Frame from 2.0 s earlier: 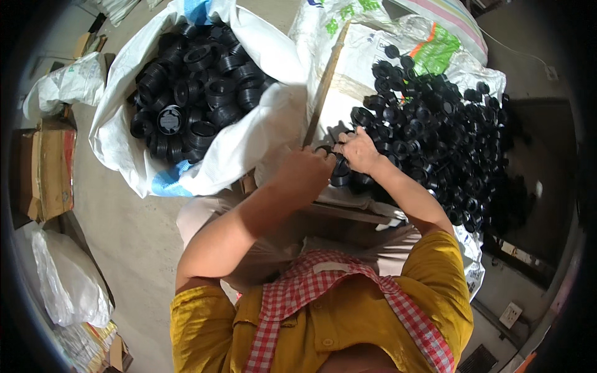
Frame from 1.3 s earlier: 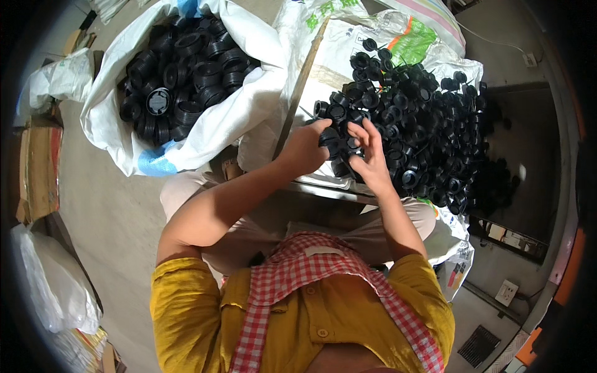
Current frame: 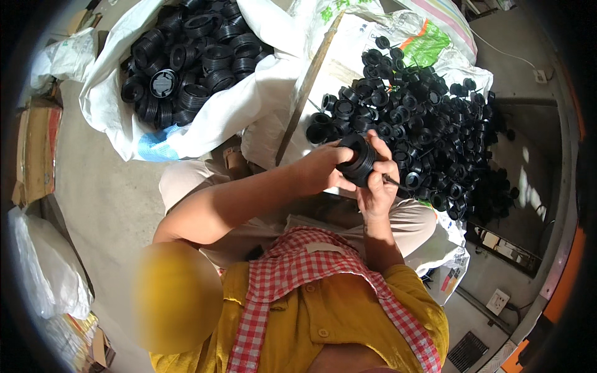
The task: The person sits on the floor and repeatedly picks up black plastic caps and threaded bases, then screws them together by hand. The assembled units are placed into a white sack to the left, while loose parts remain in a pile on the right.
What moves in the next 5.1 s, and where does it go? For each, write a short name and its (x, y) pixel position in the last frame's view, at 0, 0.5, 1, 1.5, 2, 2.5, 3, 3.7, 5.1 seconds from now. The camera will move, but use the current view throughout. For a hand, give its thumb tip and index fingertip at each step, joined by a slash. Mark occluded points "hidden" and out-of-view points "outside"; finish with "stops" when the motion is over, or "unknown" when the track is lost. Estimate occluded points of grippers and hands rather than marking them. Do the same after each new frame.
bunch of black plastic sprues: (390, 180) (404, 156) (413, 140) (381, 178) (395, 164) (412, 145) (392, 126) hidden hidden
black threaded base: (354, 156) (291, 48) hidden hidden hidden hidden hidden hidden hidden
black threaded base: hidden hidden (362, 96) (345, 165) (345, 142) (352, 144) (347, 105) hidden hidden
black plastic cap: hidden hidden (391, 131) (361, 191) (381, 218) (375, 144) hidden hidden hidden
black threaded base: hidden hidden hidden hidden hidden hidden hidden (333, 135) (334, 120)
left hand: (357, 189)/(370, 161) (290, 63)/(303, 38) (345, 120)/(339, 79) (347, 170)/(349, 156) (346, 143)/(356, 122) (346, 141)/(352, 130) (335, 126)/(355, 105) (332, 144)/(332, 117) (339, 137)/(351, 113)
right hand: (378, 178)/(372, 173) (375, 125)/(383, 108) (398, 125)/(394, 114) (354, 180)/(358, 175) (408, 196)/(395, 203) (397, 127)/(391, 108) (382, 117)/(386, 97) (336, 148)/(335, 132) (396, 199)/(384, 201)

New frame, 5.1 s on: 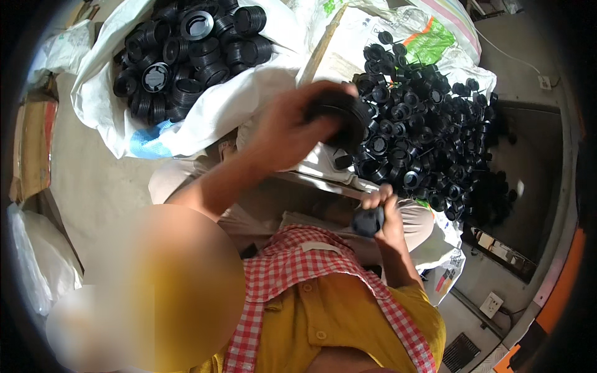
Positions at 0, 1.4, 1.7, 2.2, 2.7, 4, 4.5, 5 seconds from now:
bunch of black plastic sprues: hidden hidden (383, 167) (385, 161) (388, 155) (388, 173) (359, 184) hidden
black threaded base: hidden (347, 150) (339, 179) (343, 165) (347, 151) hidden hidden hidden
black plastic cap: hidden (366, 156) (367, 188) (374, 232) hidden hidden hidden hidden
black threaded base: hidden hidden hidden hidden hidden (348, 147) (350, 154) (353, 163)
black plastic cap: hidden hidden hidden hidden hidden (378, 144) (354, 208) hidden
left hand: (342, 137)/(356, 113) (331, 161)/(336, 140) (336, 186)/(356, 162) (355, 202)/(361, 198) (356, 156)/(361, 140) (341, 154)/(338, 138) (337, 179)/(342, 171) (351, 159)/(359, 140)
right hand: (398, 203)/(385, 205) (368, 163)/(376, 137) (359, 181)/(366, 144) (374, 215)/(358, 205) (375, 137)/(371, 141) (368, 156)/(378, 157) (340, 195)/(345, 187) (389, 157)/(376, 161)

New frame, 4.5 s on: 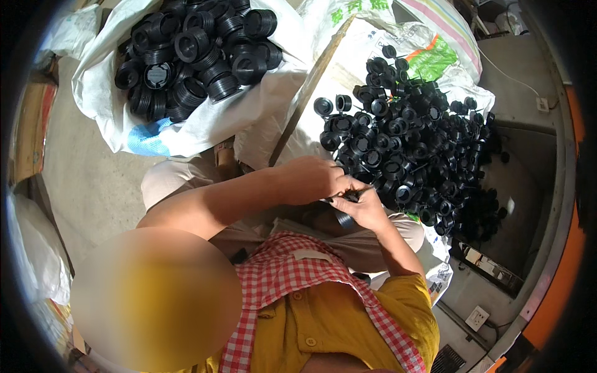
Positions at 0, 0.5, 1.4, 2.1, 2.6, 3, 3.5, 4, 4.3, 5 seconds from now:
bunch of black plastic sprues: (353, 195) hidden hidden (355, 210) (361, 200) (363, 170) (365, 145) (347, 145) (367, 180) (382, 181)
black threaded base: hidden hidden hidden (324, 209) (339, 194) (351, 181) (292, 48) hidden hidden hidden
black plastic cap: hidden hidden hidden (344, 184) (348, 228) hidden hidden hidden hidden hidden
black threaded base: hidden hidden hidden hidden hidden hidden hidden (336, 130) (343, 159) (355, 179)
black plastic cap: hidden hidden hidden hidden hidden hidden hidden hidden (361, 176) (365, 195)
left hand: (331, 189)/(337, 182) (348, 171)/(356, 153) (333, 123)/(332, 92) (328, 207)/(343, 188) (334, 199)/(337, 192) (353, 171)/(362, 163) (302, 82)/(309, 66) (320, 100)/(328, 67) (342, 164)/(337, 148) (357, 164)/(368, 161)
right hand: (333, 205)/(339, 197) (384, 171)/(371, 174) (357, 143)/(362, 148) (339, 206)/(341, 197) (341, 211)/(340, 209) (382, 170)/(371, 177) (360, 144)/(361, 135) (348, 151)/(352, 142) (361, 166)/(359, 153) (392, 179)/(382, 180)

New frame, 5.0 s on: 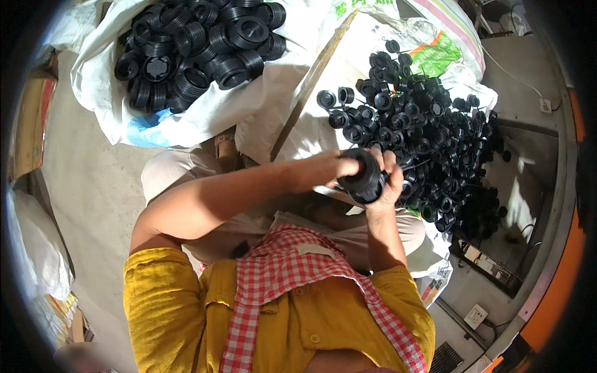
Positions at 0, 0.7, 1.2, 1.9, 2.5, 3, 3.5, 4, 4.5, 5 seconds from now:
bunch of black plastic sprues: (384, 175) (346, 122) (345, 126) (368, 192) (366, 210) (378, 158) (364, 114) (369, 140) (375, 182) (353, 200)
black threaded base: hidden hidden (329, 102) (347, 149) (347, 154) (347, 158) hidden hidden hidden hidden
black plastic cap: hidden hidden hidden (363, 169) (357, 245) hidden hidden hidden hidden hidden
black threaded base: hidden hidden hidden hidden hidden hidden hidden (357, 116) (329, 164) (325, 182)
black plastic cap: hidden hidden hidden hidden hidden hidden hidden hidden (359, 162) (348, 171)
left hand: (360, 157)/(372, 155) (249, 41)/(253, 0) (332, 128)/(334, 102) (341, 164)/(345, 147) (351, 189)/(358, 183) (349, 159)/(350, 141) (249, 42)/(258, 4) (341, 108)/(333, 89) (346, 162)/(337, 158) (320, 179)/(329, 169)
right hand: (395, 174)/(384, 174) (340, 124)/(345, 122) (337, 126)/(341, 124) (351, 180)/(359, 174) (365, 231)/(354, 228) (359, 131)/(363, 135) (357, 113)/(362, 113) (361, 117)/(364, 121) (358, 168)/(368, 170) (349, 190)/(352, 184)

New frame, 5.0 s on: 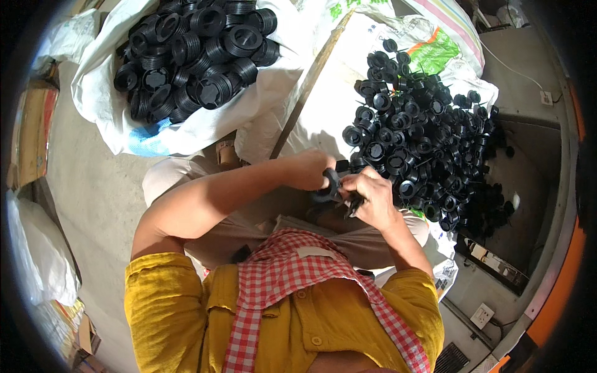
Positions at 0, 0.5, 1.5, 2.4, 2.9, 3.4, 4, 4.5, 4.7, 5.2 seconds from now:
bunch of black plastic sprues: (354, 202) hidden hidden (366, 174) (377, 212) (372, 157) (346, 134) (372, 147) (375, 149) (411, 146)
black threaded base: (326, 186) (350, 149) hidden hidden hidden hidden hidden hidden hidden hidden
black plastic cap: (347, 173) (363, 195) hidden hidden hidden hidden hidden hidden hidden hidden
black threaded base: hidden hidden (341, 169) (342, 141) (340, 129) (330, 145) (136, 25) (141, 25) (162, 18) (145, 48)
black plastic cap: hidden hidden hidden (351, 169) (359, 244) hidden hidden hidden hidden hidden
black threaded base: hidden hidden hidden hidden hidden hidden hidden (338, 150) (355, 146) (330, 96)
black plastic cap: hidden hidden hidden hidden hidden hidden hidden (355, 143) (359, 140) (390, 150)
left hand: (320, 182)/(329, 172) (354, 151)/(349, 149) (223, 33)/outside (346, 148)/(345, 146) (332, 130)/(356, 107) (346, 177)/(355, 164) (186, 22)/(160, 5) (178, 25)/(155, 17) (189, 19)/(173, 9) (350, 122)/(343, 92)
right hand: (349, 192)/(351, 186) (386, 178)/(383, 175) (348, 176)/(343, 161) (345, 165)/(357, 162) (378, 231)/(368, 224) (352, 143)/(361, 148) (352, 141)/(356, 125) (363, 147)/(366, 134) (366, 144)/(367, 130) (384, 129)/(388, 121)

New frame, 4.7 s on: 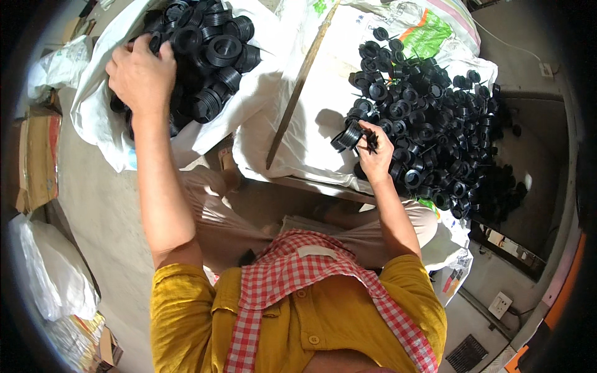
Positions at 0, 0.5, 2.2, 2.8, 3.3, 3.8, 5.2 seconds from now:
bunch of black plastic sprues: (371, 141) (407, 133) (388, 186) (385, 134) (338, 129) (381, 159) (387, 161)
black threaded base: (140, 45) (129, 74) (129, 74) (129, 74) hidden hidden hidden
black threaded base: (343, 141) (301, 94) (312, 158) (232, 90) (200, 65) (184, 53) (184, 53)
black plastic cap: (354, 133) (385, 140) (355, 167) hidden hidden hidden hidden
black threaded base: hidden hidden hidden hidden hidden (317, 124) (340, 163)
left hand: (166, 40)/(150, 34) (335, 117)/(326, 87) (343, 173)/(358, 157) (323, 135)/(328, 126) (207, 35)/(195, 12) (320, 127)/(325, 118) (343, 161)/(342, 146)
right hand: (362, 137)/(361, 123) (376, 120)/(380, 111) (363, 164)/(376, 160) (366, 126)/(371, 127) (336, 137)/(344, 133) (353, 152)/(366, 136) (363, 144)/(369, 149)

